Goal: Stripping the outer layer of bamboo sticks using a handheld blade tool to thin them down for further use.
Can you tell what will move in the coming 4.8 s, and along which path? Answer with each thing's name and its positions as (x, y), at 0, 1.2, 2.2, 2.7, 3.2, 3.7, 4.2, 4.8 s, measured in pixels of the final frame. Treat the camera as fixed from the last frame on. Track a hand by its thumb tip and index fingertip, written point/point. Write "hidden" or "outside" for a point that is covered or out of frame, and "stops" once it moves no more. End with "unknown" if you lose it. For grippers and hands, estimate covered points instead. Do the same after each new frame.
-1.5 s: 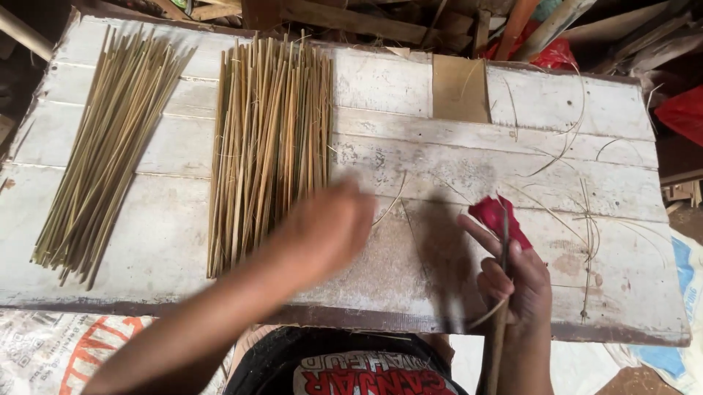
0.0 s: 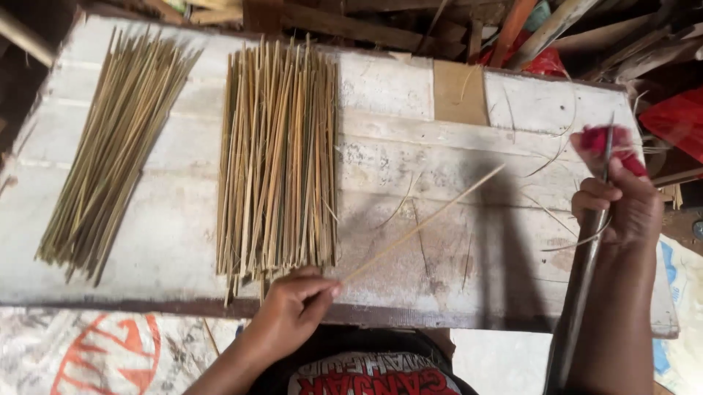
long-handled knife: (591, 247) (555, 257) (527, 276) (509, 277) (553, 248) (527, 271) (521, 276) (495, 284)
thin bamboo stick: (420, 226) (417, 223) (433, 242) (416, 215) (421, 223) (422, 224) (428, 236) (422, 232)
left hand: (337, 296)/(345, 296) (342, 300)/(353, 296) (343, 304)/(347, 303) (332, 278)/(339, 275) (337, 280)/(342, 281) (340, 274)/(341, 275) (336, 276)/(340, 278) (341, 271)/(341, 284)
right hand: (579, 172)/(582, 158) (543, 192)/(542, 156) (509, 205)/(493, 191) (492, 213)/(488, 178) (549, 186)/(542, 169) (508, 196)/(496, 166) (502, 203)/(489, 180) (470, 215)/(470, 189)

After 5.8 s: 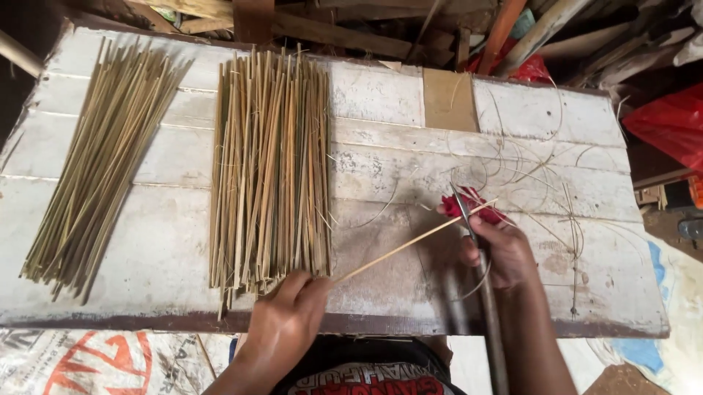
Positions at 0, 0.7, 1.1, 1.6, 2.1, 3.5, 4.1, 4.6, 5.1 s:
long-handled knife: (484, 283) (452, 307) (412, 319) (475, 296) (468, 300) (468, 298) (476, 280) (521, 280) (499, 288)
thin bamboo stick: (412, 242) (363, 282) (360, 283) (238, 151) (297, 230) (388, 260) (402, 243) (397, 243) (397, 247)
left hand: (325, 281)/(328, 274) (357, 290)/(360, 294) (355, 290)/(355, 295) (259, 186)/(283, 192) (308, 231)/(312, 225) (362, 284)/(365, 277) (348, 286)/(353, 278) (331, 297)/(337, 297) (340, 303)/(344, 309)
right hand: (464, 221)/(451, 208) (423, 252)/(405, 225) (398, 273)/(388, 252) (478, 250)/(469, 211) (479, 234)/(432, 219) (447, 236)/(438, 205) (449, 223)/(435, 202) (508, 207)/(498, 181) (477, 222)/(469, 186)

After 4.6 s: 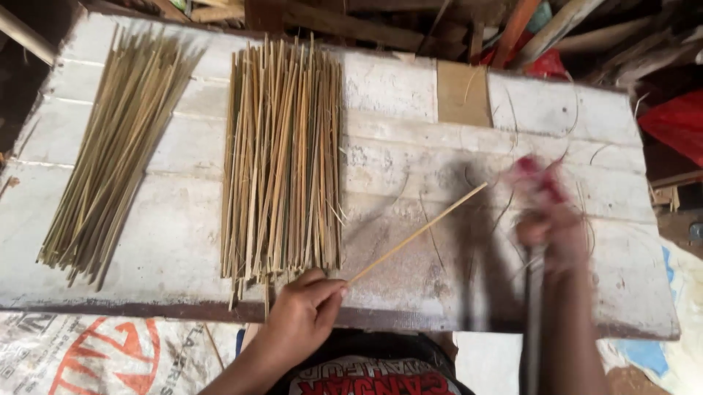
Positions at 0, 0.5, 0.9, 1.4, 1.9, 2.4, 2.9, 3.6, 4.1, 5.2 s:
long-handled knife: (534, 280) (511, 287) (519, 279) (475, 296) (449, 294) (407, 315) (493, 282) (474, 288) (511, 285) (406, 320)
thin bamboo stick: (409, 239) (409, 243) (412, 244) (402, 242) (378, 251) (367, 272) (349, 290) (305, 308) (306, 284) (431, 213)
left hand: (343, 292)/(349, 292) (351, 298)/(355, 304) (352, 301)/(364, 289) (351, 298)/(366, 287) (347, 290)/(364, 285) (352, 283)/(361, 288) (344, 288)/(346, 303) (349, 281)/(350, 281) (327, 273)/(330, 273) (362, 287)/(374, 288)
right hand: (522, 206)/(512, 180) (490, 220)/(483, 184) (494, 209)/(490, 168) (454, 235)/(451, 200) (423, 242)/(410, 210) (389, 263)/(383, 234) (474, 212)/(461, 186) (451, 231)/(440, 202) (516, 219)/(492, 197) (380, 274)/(368, 259)

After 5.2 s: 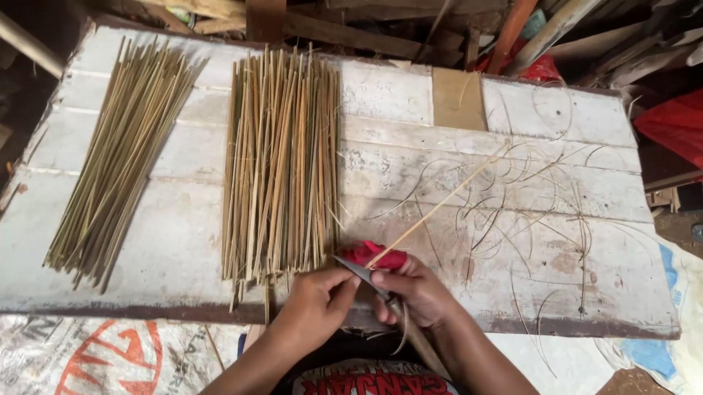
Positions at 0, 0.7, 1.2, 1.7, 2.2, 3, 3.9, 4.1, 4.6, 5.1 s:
long-handled knife: (404, 320) (431, 301) (486, 253) (294, 207) (424, 211) (481, 274) (416, 312) (469, 300) (400, 321) (392, 322)
thin bamboo stick: (428, 214) (420, 224) (280, 231) hidden hidden (149, 185) stops
thin bamboo stick: hidden hidden hidden hidden hidden (267, 138) (447, 216) (429, 233) (413, 225) (392, 213)
left hand: (361, 287)/(372, 288) (335, 279)/(343, 280) (209, 301)/(206, 311) (103, 217)/(85, 209) (146, 195)/(92, 179) (248, 202)/(256, 203) (367, 278)/(372, 270) (348, 288)/(355, 282) (345, 292)/(350, 279) (323, 296)/(332, 286)
right hand: (378, 275)/(366, 260) (401, 252)/(390, 239) (472, 181)/(456, 157) (219, 152)/(212, 144) (403, 158)/(394, 152) (474, 239)/(465, 205) (398, 265)/(393, 245) (444, 234)/(435, 227) (368, 283)/(357, 272) (369, 231)/(349, 238)

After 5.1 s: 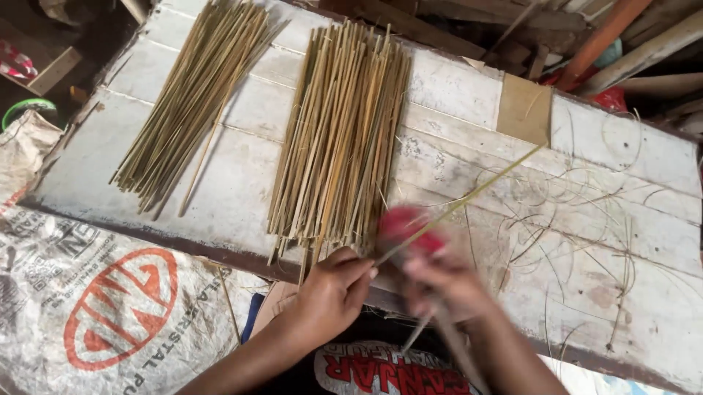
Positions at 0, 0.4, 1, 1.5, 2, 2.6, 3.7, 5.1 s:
long-handled knife: (442, 313) (538, 265) (474, 285) (515, 267) (521, 264) (472, 298) (436, 284) (500, 279)
thin bamboo stick: (453, 208) (430, 210) (415, 206) (413, 204) (411, 205) (422, 213) (434, 188) (441, 224)
left hand: (366, 274)/(376, 267) (344, 289)/(347, 304) (342, 286)/(353, 292) (342, 295)/(354, 268) (337, 294)/(354, 292) (344, 285)/(355, 287) (352, 261)/(358, 254) (347, 273)/(354, 266)
right hand: (435, 219)/(413, 222) (522, 181)/(502, 154) (442, 232)/(432, 199) (485, 202)/(484, 175) (500, 193)/(485, 158) (475, 208)/(458, 193) (406, 245)/(400, 243) (476, 217)/(455, 193)

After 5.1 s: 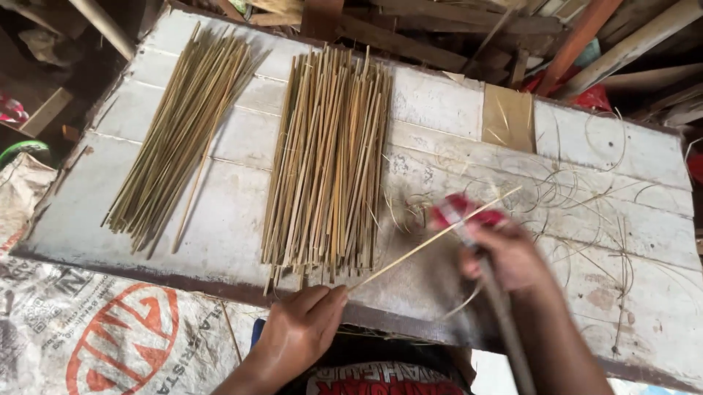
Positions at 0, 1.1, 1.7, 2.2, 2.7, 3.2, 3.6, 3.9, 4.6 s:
long-handled knife: (492, 291) (461, 308) (494, 301) (448, 325) (511, 306) (518, 306) (507, 303) (474, 308) (458, 316)
thin bamboo stick: (431, 239) (377, 271) (383, 289) (387, 302) (395, 157) (336, 200) (401, 247) (408, 250) (418, 257)
left hand: (341, 295)/(348, 288) (362, 286)/(371, 286) (375, 296)/(375, 309) (384, 306)/(384, 318) (387, 187)/(408, 195) (344, 208)/(353, 204) (265, 268)/(282, 243) (370, 274)/(375, 270) (372, 283)/(376, 278)
right hand: (464, 231)/(442, 207) (430, 252)/(414, 233) (466, 243)/(447, 214) (438, 279)/(429, 248) (510, 252)/(496, 228) (546, 243)/(490, 226) (500, 247)/(492, 240) (447, 260)/(437, 236) (433, 258)/(416, 238)

